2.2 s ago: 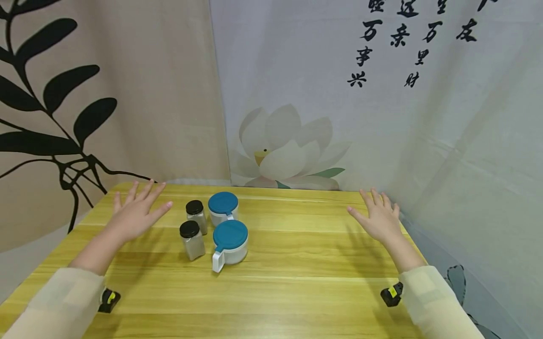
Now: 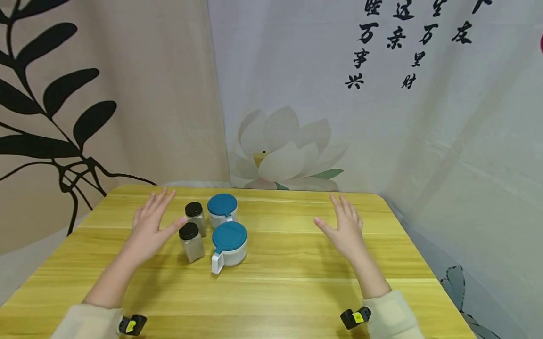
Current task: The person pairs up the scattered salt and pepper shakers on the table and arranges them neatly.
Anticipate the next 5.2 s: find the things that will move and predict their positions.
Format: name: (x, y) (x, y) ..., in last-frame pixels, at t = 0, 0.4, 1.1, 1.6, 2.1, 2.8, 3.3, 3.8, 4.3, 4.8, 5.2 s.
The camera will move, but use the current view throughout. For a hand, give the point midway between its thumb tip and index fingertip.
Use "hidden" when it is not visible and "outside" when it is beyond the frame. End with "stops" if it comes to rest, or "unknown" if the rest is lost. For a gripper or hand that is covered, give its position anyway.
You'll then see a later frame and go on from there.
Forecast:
left hand: (176, 204) (176, 205) (170, 205) (166, 205) (166, 205) (167, 209) (168, 215) (171, 218) (174, 223) (175, 226) (177, 228)
right hand: (318, 206) (312, 206) (297, 209) (287, 211) (277, 213) (266, 216) (255, 219) (245, 224) (236, 229) (231, 232) (230, 233)

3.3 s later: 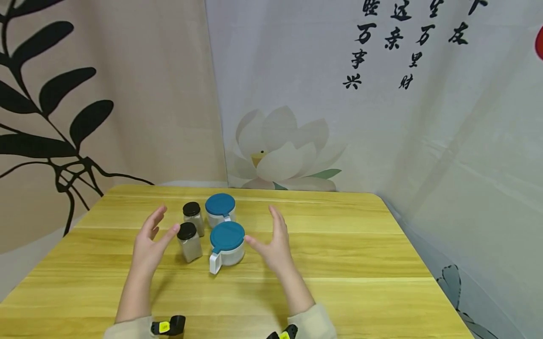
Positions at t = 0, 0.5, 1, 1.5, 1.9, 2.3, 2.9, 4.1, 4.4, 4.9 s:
left hand: (166, 215) (169, 218) (171, 223) (173, 226) (175, 228) (176, 229) (180, 229) (184, 227) stops
right hand: (253, 219) (243, 224) (234, 228) (229, 232) (228, 233) (226, 233) stops

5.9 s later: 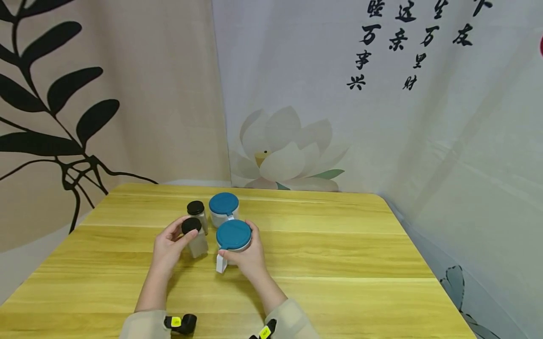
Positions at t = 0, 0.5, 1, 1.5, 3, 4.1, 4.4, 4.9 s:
glass shaker with black cap: (195, 238) (196, 235) (198, 235) (204, 234) (224, 237) (240, 242) (243, 243) (251, 248)
white seasoning pot with blue lid: (234, 244) (236, 244) (241, 242) (247, 242) (268, 241) (284, 243) (287, 245) (296, 247)
left hand: (189, 223) (190, 220) (192, 220) (199, 220) (221, 225) (235, 229) (240, 232) (248, 235)
right hand: (229, 233) (231, 233) (236, 232) (243, 231) (263, 232) (279, 235) (283, 236) (293, 239)

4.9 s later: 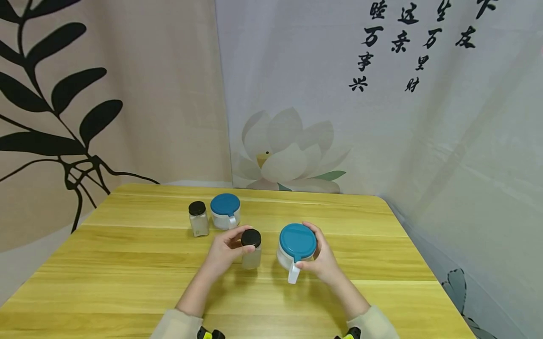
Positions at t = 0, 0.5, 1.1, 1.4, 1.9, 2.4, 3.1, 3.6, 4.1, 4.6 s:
glass shaker with black cap: (251, 250) (258, 253) (266, 257) (271, 261) (277, 261) (284, 263) (294, 263) (301, 264) (305, 265) (312, 266)
white seasoning pot with blue lid: (296, 250) (303, 252) (312, 256) (316, 259) (324, 260) (327, 261) (335, 264) (342, 266) (348, 268) (354, 268)
left hand: (248, 237) (256, 241) (265, 246) (270, 249) (277, 249) (284, 251) (295, 252) (301, 252) (306, 253) (312, 254)
right hand: (293, 241) (301, 244) (310, 247) (314, 250) (322, 251) (326, 252) (334, 255) (341, 256) (347, 259) (352, 258)

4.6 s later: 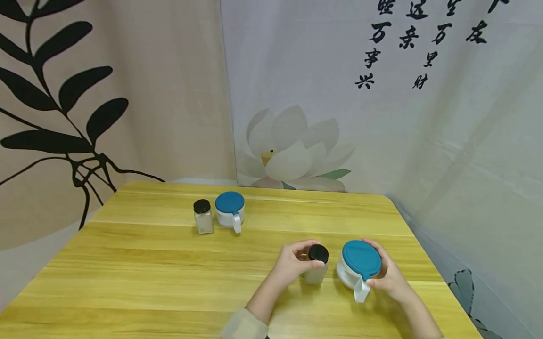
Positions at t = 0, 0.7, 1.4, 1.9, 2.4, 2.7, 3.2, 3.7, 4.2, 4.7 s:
right hand: (357, 257) (362, 257) (361, 258) (360, 259) (361, 259) (360, 260) (360, 261) (361, 258) (364, 254) (365, 249)

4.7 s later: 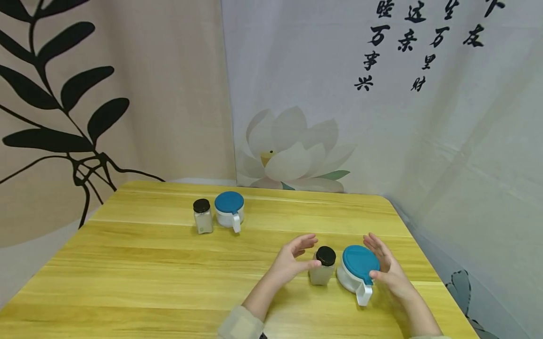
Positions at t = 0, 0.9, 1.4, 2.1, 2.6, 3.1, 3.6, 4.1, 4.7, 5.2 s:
left hand: (314, 247) (305, 242) (294, 234) (279, 223) (268, 217) (258, 212) (246, 208) (231, 204) (215, 200) (206, 200)
right hand: (363, 249) (368, 243) (364, 238) (353, 228) (345, 225) (332, 222) (323, 218) (313, 215) (299, 211) (290, 211)

